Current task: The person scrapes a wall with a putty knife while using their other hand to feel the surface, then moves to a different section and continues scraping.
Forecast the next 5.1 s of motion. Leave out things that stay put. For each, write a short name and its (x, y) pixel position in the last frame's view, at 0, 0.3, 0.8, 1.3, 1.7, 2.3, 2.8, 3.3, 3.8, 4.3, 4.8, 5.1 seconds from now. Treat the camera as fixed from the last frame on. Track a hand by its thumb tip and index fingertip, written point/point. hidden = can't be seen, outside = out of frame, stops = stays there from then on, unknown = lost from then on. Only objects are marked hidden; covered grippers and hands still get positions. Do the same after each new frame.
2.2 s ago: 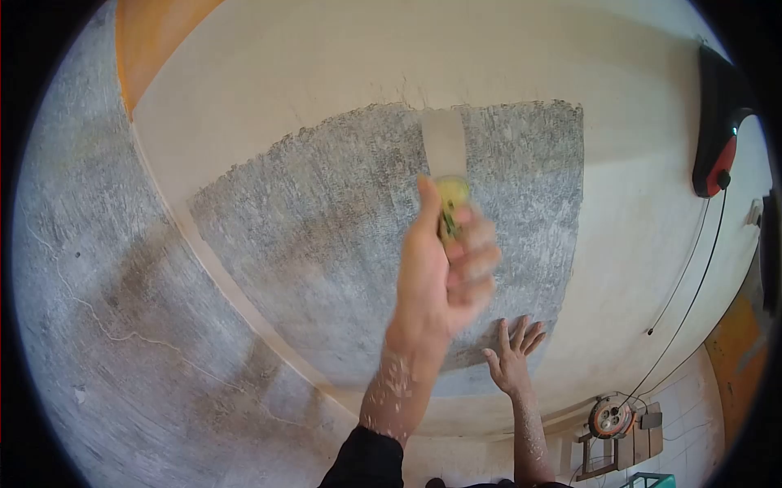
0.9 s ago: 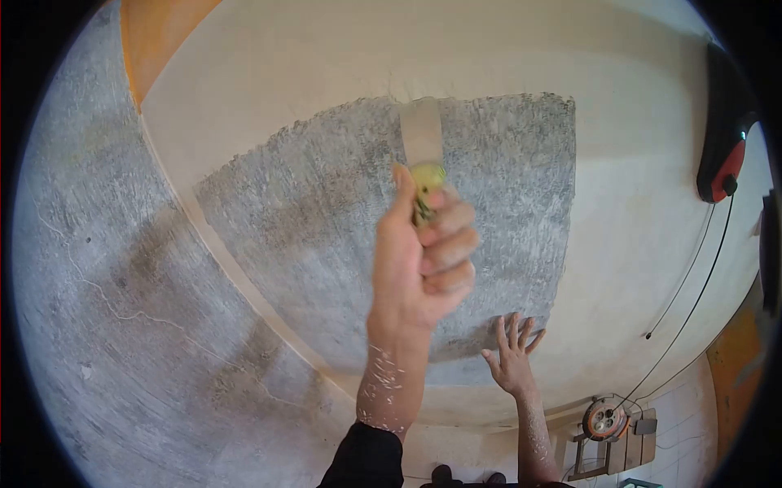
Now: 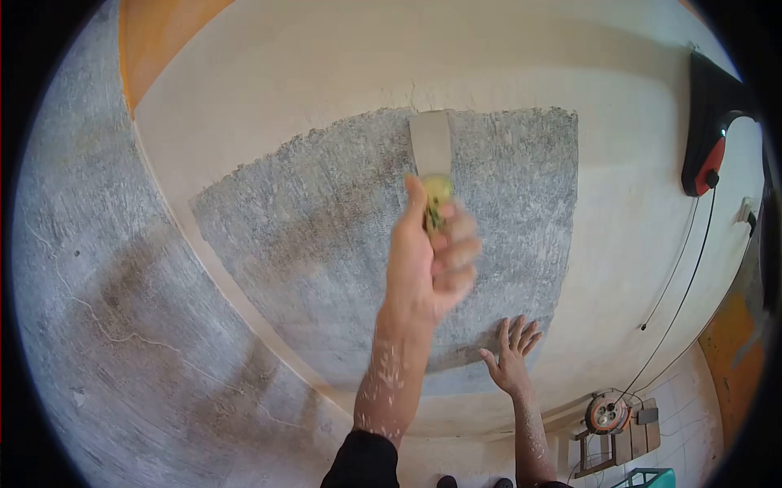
putty knife with yellow-green handle: (446, 171) (441, 170) (447, 182) (427, 133) (431, 196) (429, 183) (438, 181) (435, 173) (424, 181) (409, 131) (427, 201) (459, 258)

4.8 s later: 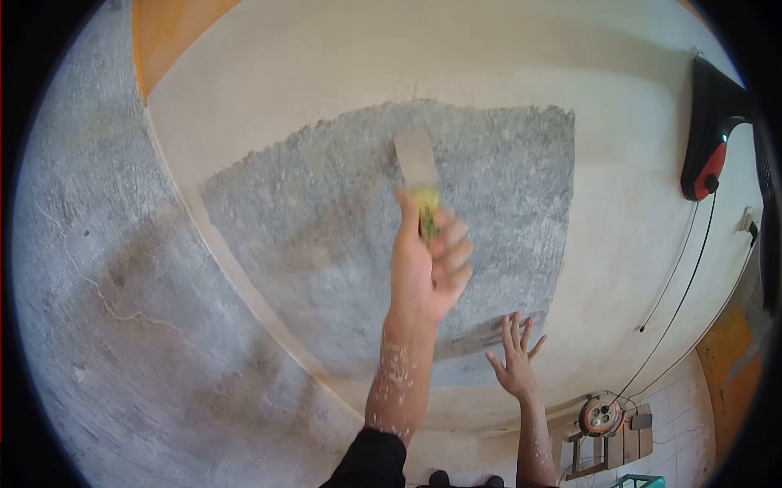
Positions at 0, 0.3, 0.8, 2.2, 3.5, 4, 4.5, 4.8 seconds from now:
putty knife with yellow-green handle: (424, 189) (455, 246) (447, 241) (451, 158) (417, 154) (392, 147) (409, 156) (432, 175)
left hand: (406, 198)/(437, 219) (438, 250)/(479, 265) (415, 255)/(451, 256) (294, 312)/(305, 313) (302, 316)/(313, 322) (301, 316)/(311, 325) (304, 318)/(313, 327) (306, 322)/(315, 331)
right hand: (488, 352)/(509, 318) (477, 347)/(501, 306) (439, 278)/(451, 243) (449, 173)/(464, 155) (411, 175)/(430, 155) (383, 172)/(405, 152) (404, 175)/(427, 158) (425, 188)/(446, 175)

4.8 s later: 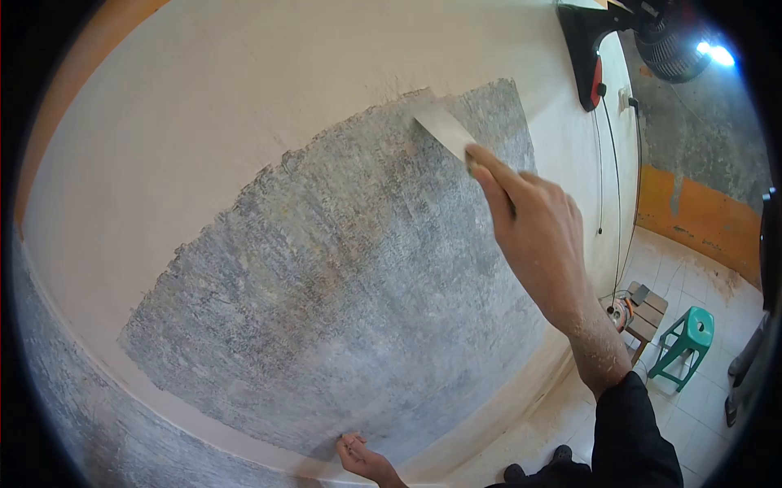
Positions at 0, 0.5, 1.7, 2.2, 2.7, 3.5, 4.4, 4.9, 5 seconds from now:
putty knife with yellow-green handle: (474, 160) (485, 151) (490, 133) (491, 129) (495, 136) (485, 130) (465, 127) (449, 143) (446, 160)
left hand: (345, 437)/(359, 440) (348, 435)/(361, 433) (477, 372)/(481, 378) (481, 369)/(484, 374) (483, 371)/(485, 376) (487, 368)/(489, 374) (484, 387)/(485, 390) (477, 395)/(477, 399) (477, 396)/(478, 400)
right hand: (484, 171)/(480, 157) (496, 155)/(489, 143) (507, 142)/(498, 132) (507, 143)/(499, 130) (508, 141)/(496, 127) (501, 143)/(494, 131) (481, 139)/(474, 130) (460, 168)/(456, 148) (453, 173)/(451, 153)

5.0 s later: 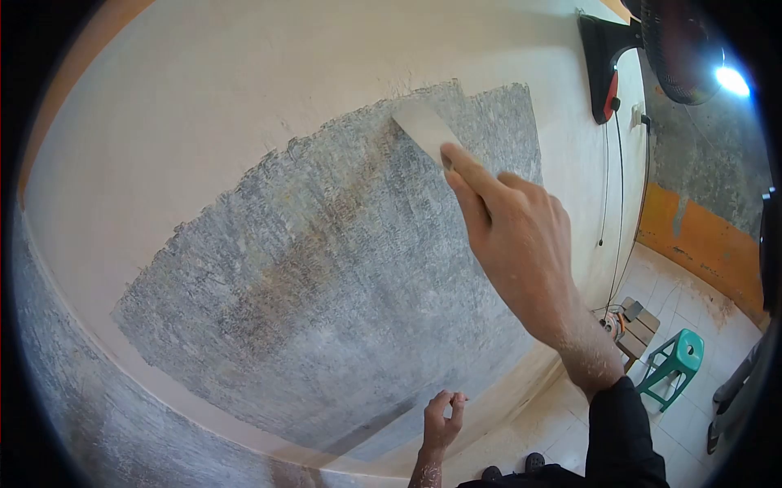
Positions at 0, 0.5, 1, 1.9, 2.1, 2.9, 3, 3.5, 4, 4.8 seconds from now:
putty knife with yellow-green handle: (452, 160) (441, 160) (507, 116) (531, 130) (541, 145) (551, 153) (543, 126) (539, 127) (552, 146) (551, 117)
left hand: (462, 396)/(462, 400) (453, 410)/(454, 412) (461, 400)/(461, 402) (520, 350)/(520, 353) (518, 358)/(518, 360) (449, 386)/(449, 387) (451, 380)/(453, 385) (443, 384)/(447, 394) stops
right hand: (457, 174)/(458, 153) (457, 183)/(456, 165) (519, 127)/(514, 117) (547, 148)/(535, 141) (556, 149)/(543, 140) (561, 161)/(554, 152) (556, 140)/(550, 129) (545, 139)/(544, 133) (553, 146)/(551, 137) (558, 130)/(557, 125)

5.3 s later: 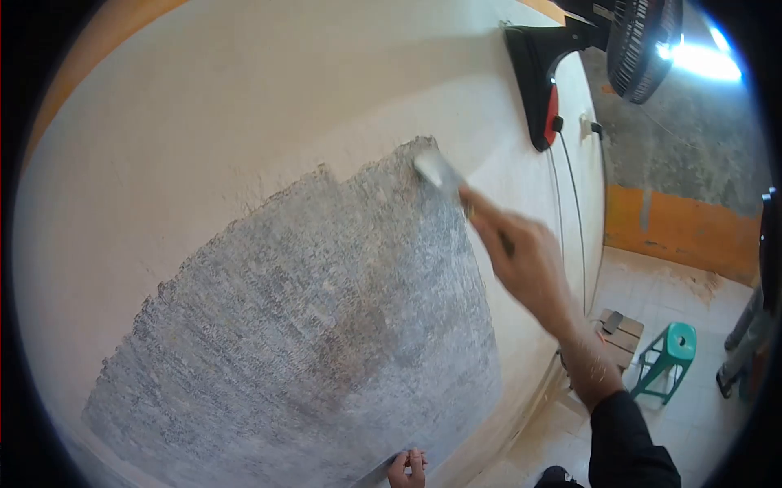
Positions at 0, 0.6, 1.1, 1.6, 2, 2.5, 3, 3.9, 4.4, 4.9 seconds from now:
putty knife with yellow-green handle: (464, 199) (465, 347) (408, 236) (413, 231) (413, 212) (404, 224) (405, 233) (436, 221) (433, 213) (436, 208)
left hand: (416, 452)/(421, 457) (496, 365)/(455, 367) (436, 263)/(398, 247) (444, 251)/(402, 253) (428, 207)/(389, 189) (434, 234)/(390, 224) (434, 243)/(394, 234) (459, 226)/(422, 215) (460, 228)/(424, 227) (460, 224)/(425, 216)
right hand: (479, 222)/(471, 196) (479, 360)/(461, 344) (511, 292)/(503, 268) (511, 288)/(503, 267) (512, 287)/(507, 262) (513, 289)/(511, 261) (497, 307)/(494, 282) (492, 320)/(484, 306) (496, 323)/(484, 311) (497, 324)/(485, 314)

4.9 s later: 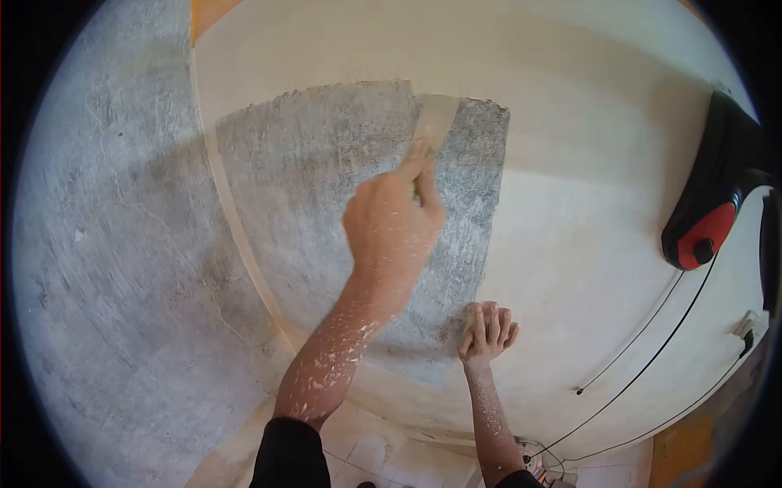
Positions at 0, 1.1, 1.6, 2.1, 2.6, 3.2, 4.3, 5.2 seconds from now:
putty knife with yellow-green handle: (424, 148) (384, 202) (388, 174) (404, 158) (393, 118) (362, 124) (331, 122) (388, 137)
left hand: (425, 170)/(418, 148) (390, 231)/(378, 200) (381, 193)/(375, 165) (404, 176)/(394, 153) (390, 145)/(382, 122) (360, 139)/(354, 120) (328, 138)/(327, 117) (390, 161)/(382, 133)
right hand: (477, 326)/(477, 307) (453, 335)/(470, 310) (464, 346)/(480, 318) (455, 357)/(476, 323) (449, 351)/(462, 324) (456, 348)/(462, 323) (448, 351)/(466, 322) (447, 352)/(459, 325)

